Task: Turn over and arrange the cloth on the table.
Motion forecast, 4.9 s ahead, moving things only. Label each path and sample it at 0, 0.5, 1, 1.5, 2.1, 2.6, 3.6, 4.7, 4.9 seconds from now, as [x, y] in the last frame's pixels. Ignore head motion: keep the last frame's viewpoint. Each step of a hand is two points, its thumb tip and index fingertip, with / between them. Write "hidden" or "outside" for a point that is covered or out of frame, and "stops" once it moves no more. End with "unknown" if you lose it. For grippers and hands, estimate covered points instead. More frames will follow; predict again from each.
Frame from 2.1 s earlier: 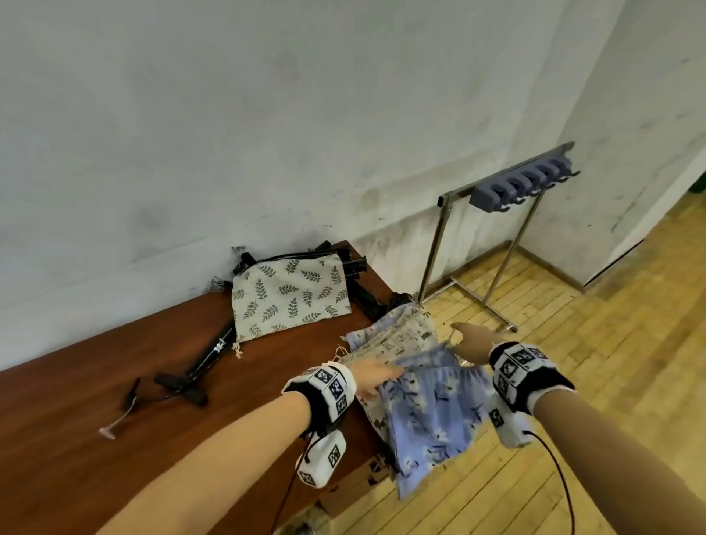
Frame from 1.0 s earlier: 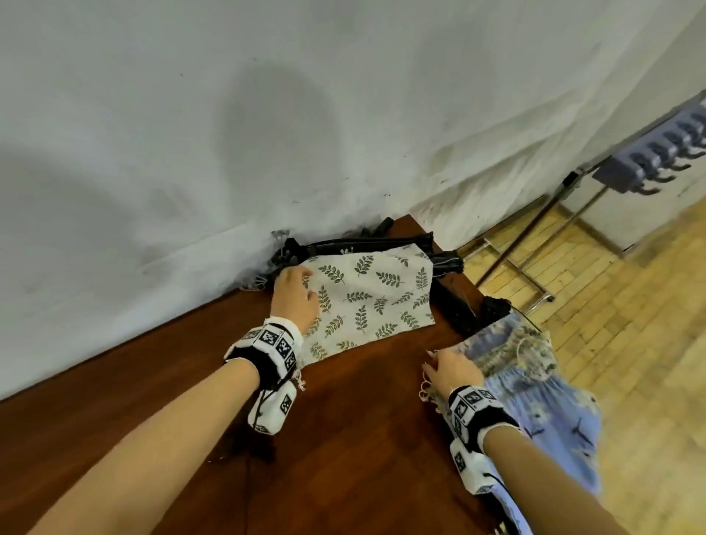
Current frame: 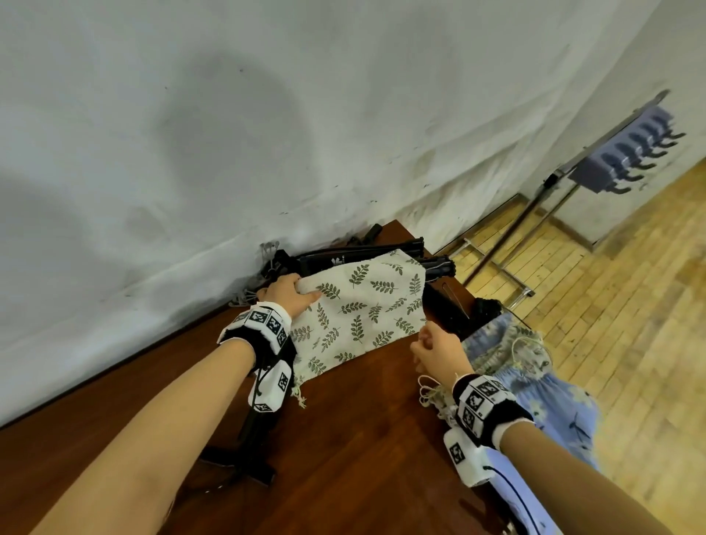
cream leaf-print drawstring bag: [355, 312] [368, 318] [406, 380] [434, 388] [420, 411] [422, 411] [412, 431] [394, 435] [393, 382]
left hand: [326, 292]/[308, 292] [357, 288]/[345, 261] [434, 344]/[424, 307] [408, 349]/[407, 352] [381, 372]/[384, 380] [391, 459]/[377, 369] [417, 469]/[416, 383] [348, 459]/[361, 379] [329, 363]/[348, 331]
right hand: [413, 342]/[417, 343] [423, 338]/[402, 354] [439, 374]/[442, 376] [473, 344]/[468, 363] [445, 374]/[445, 374] [458, 354]/[454, 361] [406, 409]/[390, 417] [443, 458]/[454, 437] [462, 360]/[470, 359]

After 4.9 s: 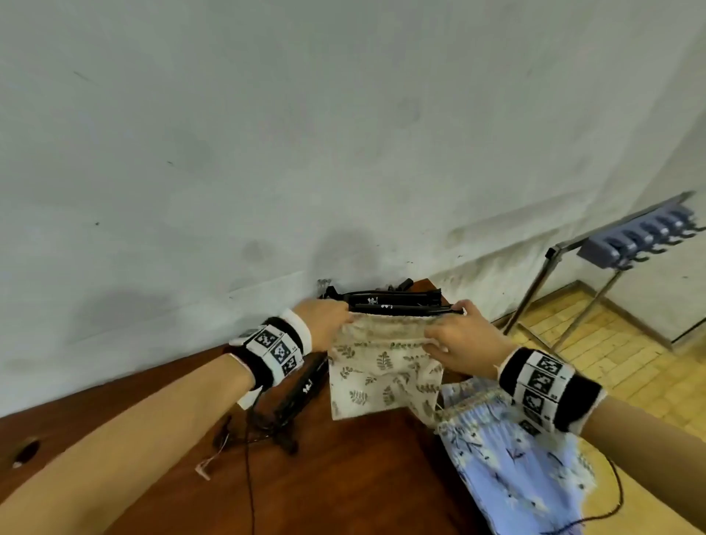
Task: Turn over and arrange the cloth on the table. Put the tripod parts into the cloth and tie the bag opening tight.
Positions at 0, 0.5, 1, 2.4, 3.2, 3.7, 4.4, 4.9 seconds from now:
cream leaf-print drawstring bag: [384, 367] [381, 413] [349, 486] [350, 471] stops
black T-handled pump (tripod part): [399, 307] [399, 307] [399, 307] [387, 316] [380, 307] [382, 343] [386, 338] [378, 345]
left hand: [338, 332]/[355, 319] [299, 403]/[317, 419] [304, 417]/[300, 422] [274, 369]/[281, 376] [338, 261]/[348, 260] [359, 296]/[372, 306] [385, 288]/[354, 280] [390, 308]/[382, 295]
right hand: [421, 341]/[430, 346] [422, 377]/[467, 394] [378, 400]/[392, 415] [380, 324]/[384, 318] [367, 320]/[369, 304] [368, 360]/[387, 346] [365, 332]/[371, 304] [360, 358]/[356, 309]

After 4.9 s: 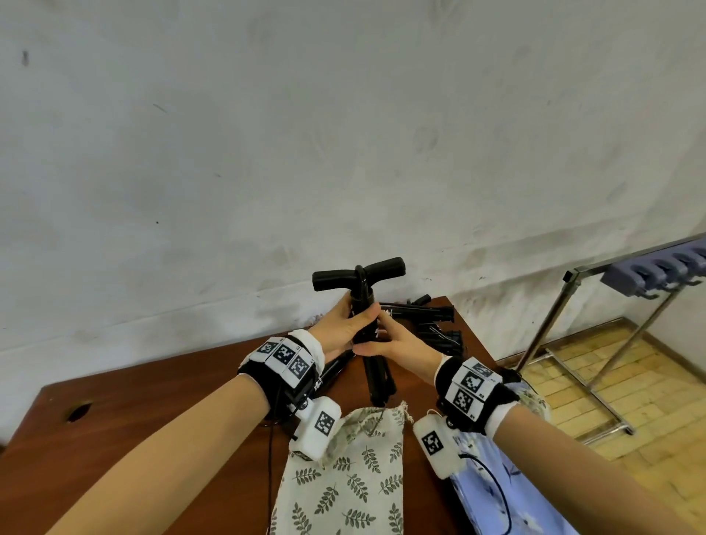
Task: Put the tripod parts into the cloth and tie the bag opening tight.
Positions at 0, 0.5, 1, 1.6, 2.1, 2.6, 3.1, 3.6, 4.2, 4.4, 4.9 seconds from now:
cream leaf-print drawstring bag: [346, 480] [346, 480] [346, 480] [348, 495] [323, 433] [325, 376] [329, 351] [331, 343] [333, 355] [301, 385] [320, 362]
black T-handled pump (tripod part): [371, 336] [377, 327] [388, 276] [403, 367] [398, 339] [380, 332] [370, 377] [373, 377] [379, 384] [373, 400] [381, 396]
left hand: [381, 303]/[378, 294] [381, 309]/[376, 297] [344, 317]/[352, 321] [342, 407]/[337, 417] [341, 353]/[329, 360] [334, 323]/[336, 318] [336, 328]/[341, 325] [318, 331]/[339, 294] [322, 317]/[337, 315] [335, 340]/[349, 347] [330, 325]/[349, 323]
right hand: [352, 345]/[355, 305] [360, 336]/[357, 314] [385, 302]/[389, 291] [383, 406]/[387, 393] [374, 357]/[377, 342] [372, 353]/[374, 342] [363, 391]/[365, 387] [355, 336]/[361, 346] [356, 344]/[365, 360] [344, 354]/[350, 372] [353, 354]/[360, 370]

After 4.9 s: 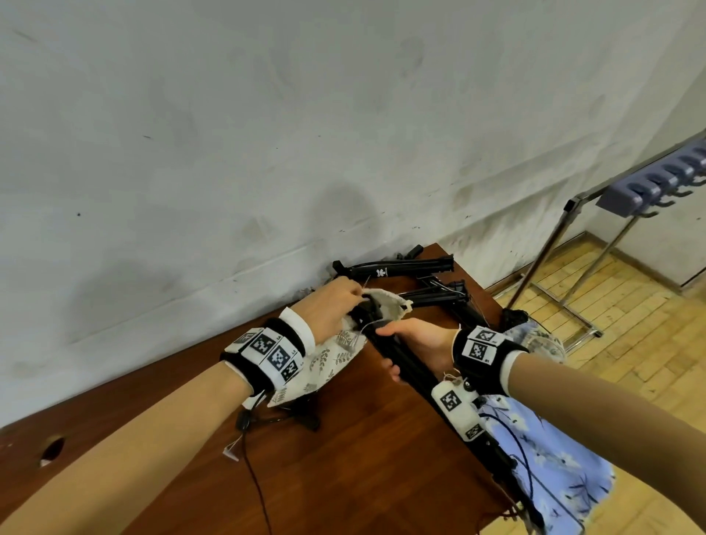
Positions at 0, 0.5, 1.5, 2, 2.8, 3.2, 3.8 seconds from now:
cream leaf-print drawstring bag: [333, 349] [365, 331] [382, 289] [378, 300] [318, 308] [363, 292] [366, 349]
black T-handled pump (tripod part): [432, 392] [416, 401] [425, 369] [414, 378] [397, 398] [396, 381] [373, 286]
left hand: [340, 307]/[361, 301] [374, 323]/[393, 332] [323, 273]/[329, 268] [332, 276]/[344, 279] [417, 334]/[421, 344] [371, 361]/[388, 324] [387, 321]/[383, 295]
right hand: [374, 336]/[383, 351] [372, 343]/[370, 359] [400, 296]/[395, 320] [397, 302]/[392, 329] [357, 353]/[353, 368] [370, 335]/[356, 336] [412, 322]/[429, 317]

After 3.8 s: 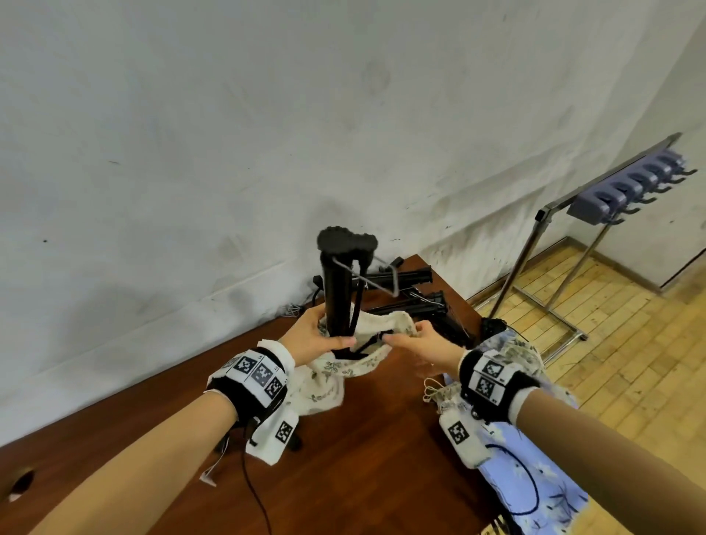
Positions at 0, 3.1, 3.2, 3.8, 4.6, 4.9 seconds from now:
cream leaf-print drawstring bag: [329, 370] [357, 344] [368, 331] [360, 430] [382, 415] [376, 435]
black T-handled pump (tripod part): [342, 303] [415, 413] [400, 395] [346, 379] [366, 356] [363, 371]
left hand: [357, 338]/[351, 312] [416, 416]/[423, 402] [401, 410]/[409, 394] [348, 361]/[356, 340] [347, 345]/[383, 319] [358, 359]/[390, 325]
right hand: [384, 338]/[403, 331] [390, 317]/[383, 308] [404, 317]/[404, 313] [398, 377]/[397, 385] [375, 352]/[364, 329] [366, 370]/[366, 349]

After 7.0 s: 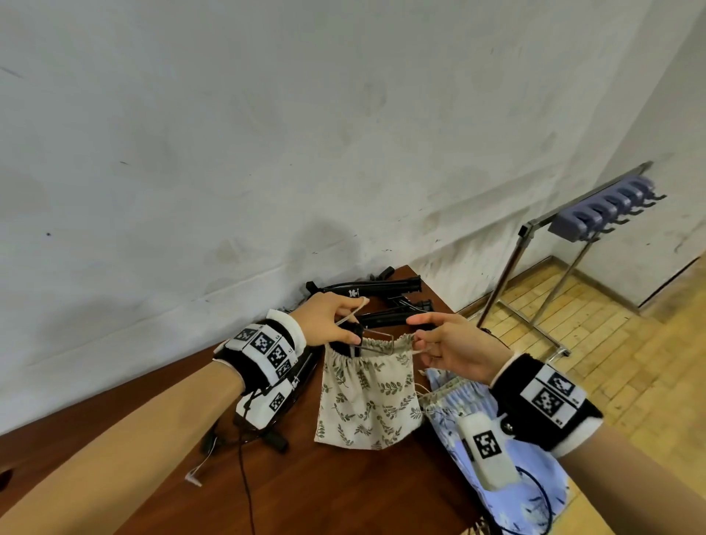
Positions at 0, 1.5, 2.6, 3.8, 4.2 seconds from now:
cream leaf-print drawstring bag: [370, 397] [377, 407] [380, 402] [365, 480] [347, 497]
black T-handled pump (tripod part): [349, 345] [375, 354] [368, 346] [325, 365] [341, 385]
left hand: [359, 341]/[367, 298] [371, 357]/[396, 329] [395, 341]/[402, 326] [317, 315]/[317, 318] [335, 350]/[335, 357]
right hand: [420, 339]/[405, 323] [411, 347]/[410, 345] [391, 285]/[390, 266] [335, 467]/[322, 445] [328, 466]/[331, 467]

